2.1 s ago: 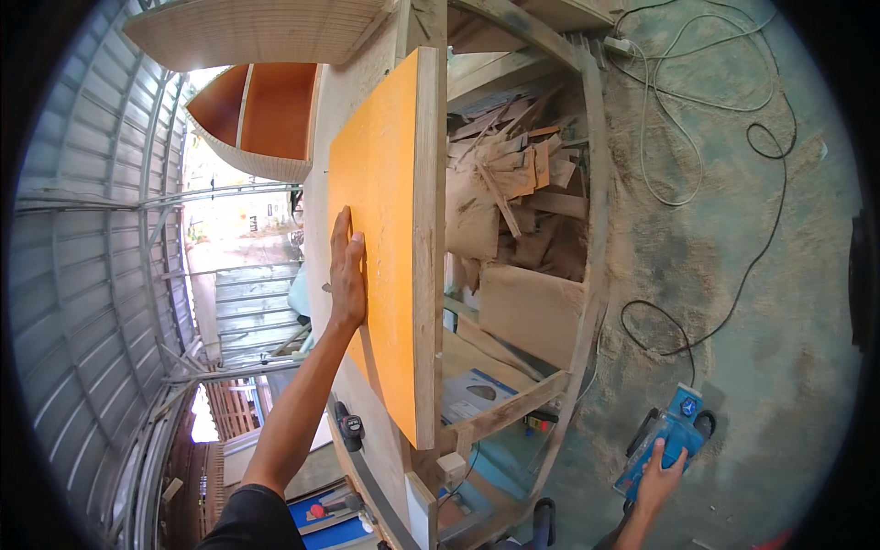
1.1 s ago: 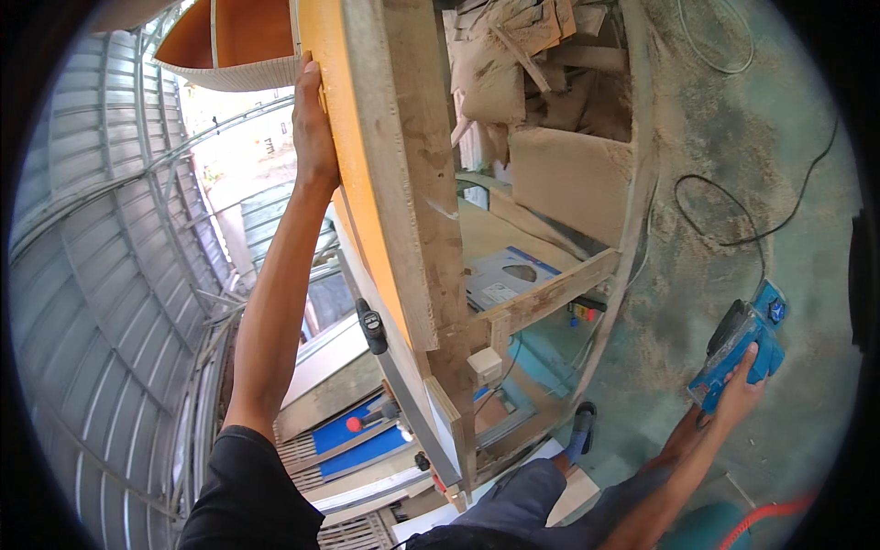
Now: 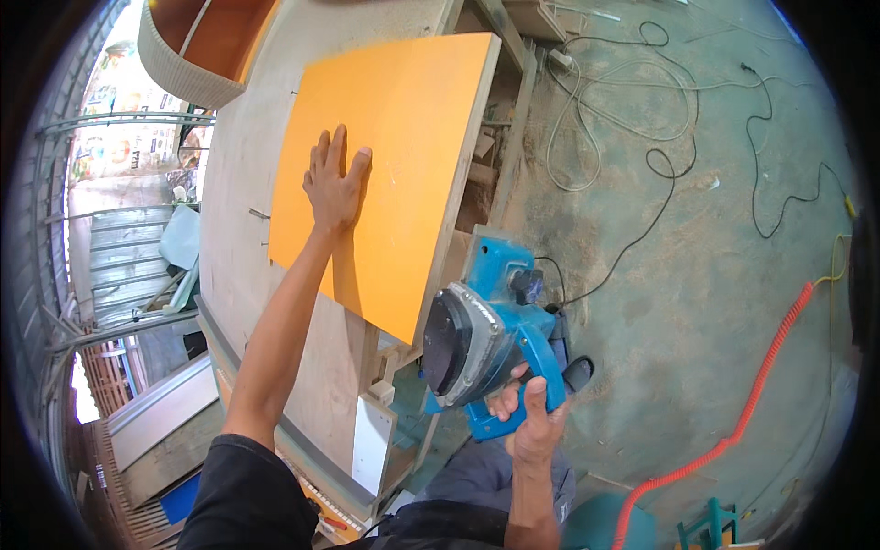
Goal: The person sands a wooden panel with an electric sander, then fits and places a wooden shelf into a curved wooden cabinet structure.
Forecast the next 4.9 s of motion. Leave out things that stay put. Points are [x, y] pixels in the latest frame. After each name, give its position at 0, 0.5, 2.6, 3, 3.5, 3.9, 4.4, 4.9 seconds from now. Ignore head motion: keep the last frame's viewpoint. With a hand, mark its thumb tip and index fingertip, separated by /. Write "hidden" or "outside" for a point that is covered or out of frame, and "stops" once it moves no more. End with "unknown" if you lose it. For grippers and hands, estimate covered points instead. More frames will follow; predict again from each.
blue electric planer: [488, 334] [478, 311] [502, 216] [506, 200] [519, 181] [530, 165] [535, 143] [541, 110]
left hand: [367, 154]/[340, 129] [374, 164]/[344, 139] [366, 208]/[339, 170] [364, 217]/[337, 179] [371, 222]/[340, 183] unknown
right hand: [541, 379]/[523, 372] [539, 349]/[515, 350] [560, 256]/[538, 271] [569, 236]/[545, 254] [590, 214]/[563, 232] [606, 191]/[577, 207] [616, 161]/[587, 179] [620, 118]/[591, 139]

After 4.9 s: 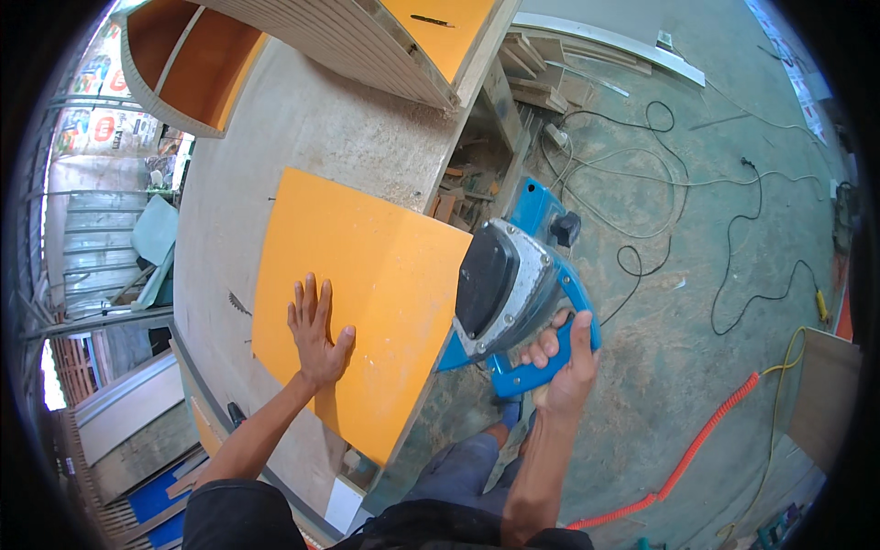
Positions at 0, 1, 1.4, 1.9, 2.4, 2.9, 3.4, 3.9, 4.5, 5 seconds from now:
blue electric planer: [523, 282] [599, 442] [579, 431] [574, 424] [585, 457] [520, 436] [458, 428] [446, 421] [450, 412] [459, 399]
left hand: [353, 326]/[327, 283] [363, 310]/[336, 269] [367, 309]/[339, 267] [361, 304]/[334, 263] unknown
right hand: [594, 310]/[562, 319] [628, 438]/[617, 444] [596, 425]/[592, 432] [571, 433]/[573, 438] [607, 451]/[600, 457] [567, 462]/[545, 458] [499, 462]/[483, 459] [486, 457]/[472, 455] [483, 451]/[475, 448] [497, 437]/[483, 435]

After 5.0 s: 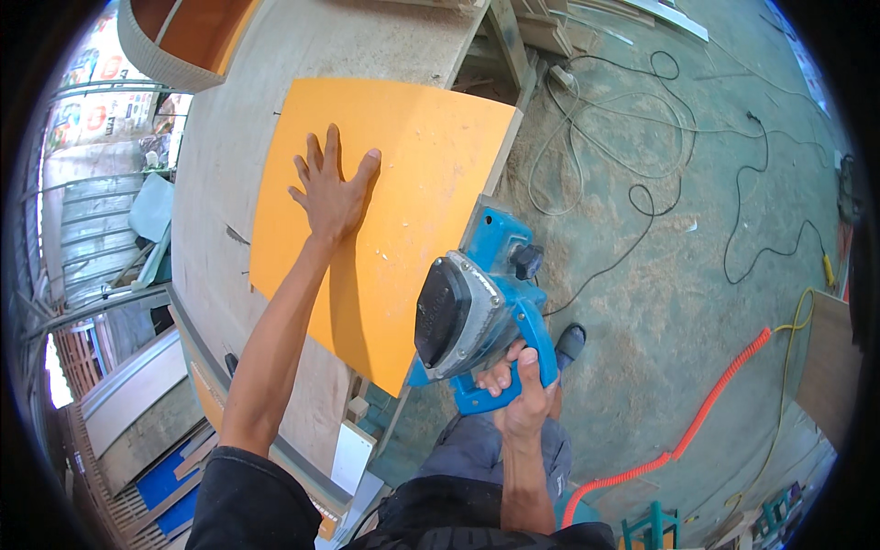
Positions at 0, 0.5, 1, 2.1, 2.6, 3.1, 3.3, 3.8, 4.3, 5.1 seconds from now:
blue electric planer: [481, 307] [490, 284] [500, 263] [528, 204] [542, 168] [584, 175] [564, 243] [484, 295] [494, 279] [532, 194]
right hand: [528, 350]/[511, 351] [540, 330]/[522, 332] [552, 308]/[531, 313] [593, 239]/[567, 251] [613, 198]/[585, 213] [648, 211]/[622, 219] [615, 288]/[590, 280] [524, 346]/[506, 346] [529, 328]/[513, 331] [583, 235]/[565, 245]

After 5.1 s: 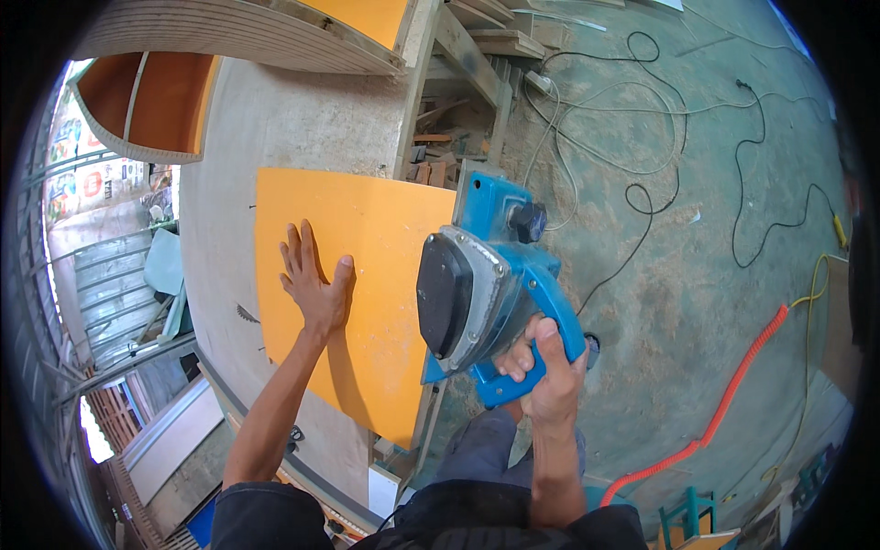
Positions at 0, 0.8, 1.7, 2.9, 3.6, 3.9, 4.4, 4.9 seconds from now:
blue electric planer: [492, 286] [617, 323] [608, 355] [498, 395] [476, 354] [473, 347] [478, 331] [487, 298]
left hand: [346, 256]/[304, 224] [343, 251]/[302, 221] [309, 247]/[285, 221] [320, 236]/[297, 211] [329, 241]/[296, 216] [328, 243]/[296, 218] [329, 246]/[297, 218] [335, 251]/[300, 221]
right hand: [544, 324]/[530, 332] [664, 337]/[643, 340] [598, 376]/[608, 368] [548, 434]/[527, 423] [521, 391]/[503, 396] [517, 389]/[501, 392] [519, 371]/[503, 382] [536, 341]/[519, 347]

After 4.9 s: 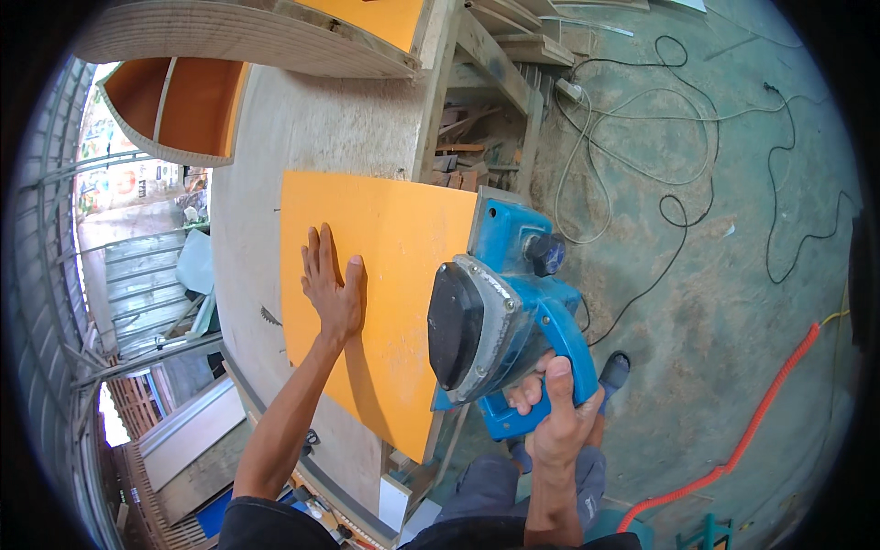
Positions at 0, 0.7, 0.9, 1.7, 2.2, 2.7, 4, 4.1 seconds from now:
blue electric planer: [506, 312] [521, 256] [529, 231] [602, 373] [508, 349] [491, 350] [615, 306] [626, 323]
right hand: [557, 361]/[539, 366] [589, 292]/[565, 305] [592, 251]/[571, 269] [619, 382]/[609, 392] [547, 403]/[533, 398] [523, 404]/[512, 411] [674, 327]/[647, 330] [682, 344]/[657, 346]

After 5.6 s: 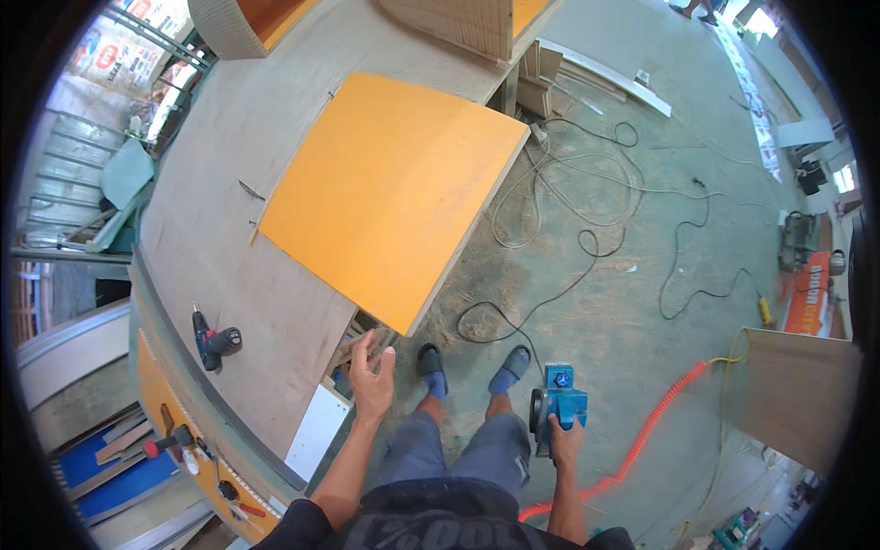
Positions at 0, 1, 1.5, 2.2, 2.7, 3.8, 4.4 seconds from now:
blue electric planer: [558, 407] [281, 393] [249, 394] [236, 372] [234, 380] stops
orange laminated wooden panel: [385, 195] [385, 195] [385, 195] [385, 195] [382, 183] [382, 128] [359, 79]
left hand: [392, 352]/[378, 334] [289, 415]/[292, 408] [291, 434]/[292, 430] [262, 433]/[268, 433] [257, 297]/[264, 294] [266, 119]/[276, 156] [283, 24]/[290, 79]
right hand: [551, 416]/[559, 418] [276, 419]/[296, 401] [244, 415]/[251, 394] [235, 410]/[240, 380] [446, 249]/[472, 257] [538, 177]/[494, 188] [560, 381]/[560, 388]

